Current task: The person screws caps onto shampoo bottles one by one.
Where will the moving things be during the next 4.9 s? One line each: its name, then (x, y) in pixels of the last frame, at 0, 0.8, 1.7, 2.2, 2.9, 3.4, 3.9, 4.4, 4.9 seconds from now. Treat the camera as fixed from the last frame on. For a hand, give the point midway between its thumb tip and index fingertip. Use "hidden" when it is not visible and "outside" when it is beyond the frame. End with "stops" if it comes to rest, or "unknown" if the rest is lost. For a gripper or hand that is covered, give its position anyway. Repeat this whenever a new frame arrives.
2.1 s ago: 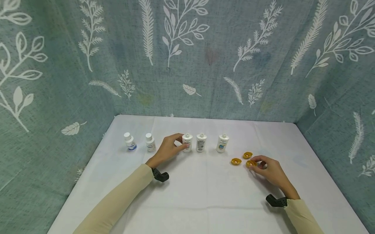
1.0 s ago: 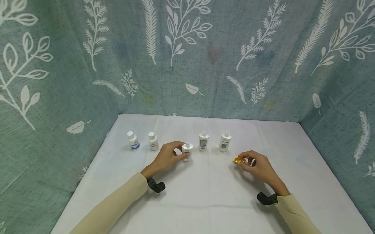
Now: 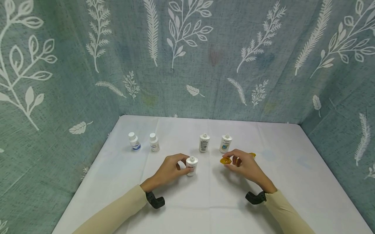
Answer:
gold oval bottle cap: (226, 161) (213, 160) (202, 157) (197, 157) (192, 160) stops
right hand: (217, 161) (204, 161) (194, 158) (189, 158) (184, 160) (183, 161) (186, 159) (185, 162) (184, 163)

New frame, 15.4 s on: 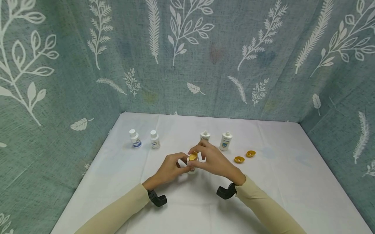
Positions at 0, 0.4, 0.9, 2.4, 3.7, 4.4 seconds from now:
right hand: (182, 159) (182, 160) (183, 158) (188, 154) (187, 159) (188, 158)

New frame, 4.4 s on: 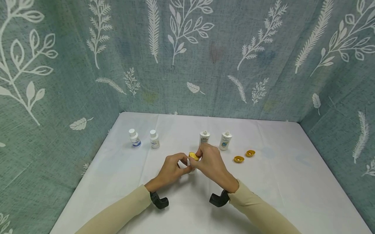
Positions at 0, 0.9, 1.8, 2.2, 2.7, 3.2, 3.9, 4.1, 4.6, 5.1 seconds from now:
small white shampoo bottle: (192, 166) (192, 165) (192, 166) (192, 167) (192, 166) (192, 166) (193, 166) (193, 166) (194, 165) (187, 152)
gold oval bottle cap: (194, 156) (192, 157) (192, 157) (193, 157) (194, 157) (194, 157) (194, 157) (194, 157) (194, 157) (187, 144)
left hand: (185, 165) (184, 165) (185, 166) (185, 166) (185, 166) (185, 166) (185, 166) (186, 165) (187, 166) (180, 152)

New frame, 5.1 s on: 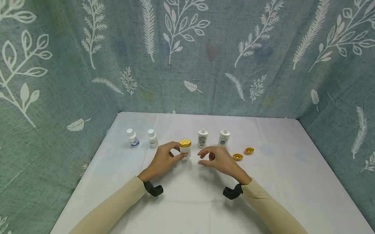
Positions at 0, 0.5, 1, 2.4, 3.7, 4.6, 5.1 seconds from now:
small white shampoo bottle: (185, 151) (178, 141) (178, 141) (175, 136) stops
gold oval bottle cap: (185, 143) (177, 134) (178, 133) (175, 129) stops
left hand: (178, 151) (171, 141) (171, 140) (168, 138) (179, 145) (192, 136) (194, 133)
right hand: (192, 159) (193, 156) (178, 139) (171, 132) (212, 144) (231, 156) (230, 157)

